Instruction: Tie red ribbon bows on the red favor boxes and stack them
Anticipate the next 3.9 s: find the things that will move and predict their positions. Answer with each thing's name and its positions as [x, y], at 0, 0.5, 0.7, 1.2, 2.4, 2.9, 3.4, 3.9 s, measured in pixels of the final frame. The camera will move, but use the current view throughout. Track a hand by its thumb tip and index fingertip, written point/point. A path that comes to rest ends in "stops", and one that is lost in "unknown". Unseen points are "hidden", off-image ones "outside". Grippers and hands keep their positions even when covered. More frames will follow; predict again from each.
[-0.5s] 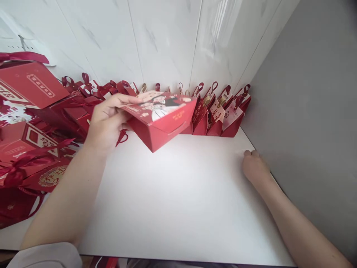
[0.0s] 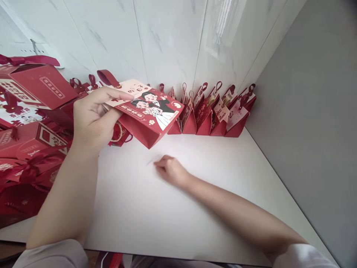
red favor box with cartoon wedding couple: [146, 114] [157, 122] [167, 129] [173, 136] [181, 150] [174, 158] [174, 159] [166, 173]
white tissue: [153, 161] [160, 165] [163, 167] [295, 210] [273, 192] stops
left hand: [125, 107]/[133, 96] [140, 113]/[147, 105] [153, 119]/[159, 113] [161, 127]/[168, 122] [161, 141]/[165, 146] [176, 139]/[170, 142] [180, 143]/[176, 142] [162, 128]/[162, 137]

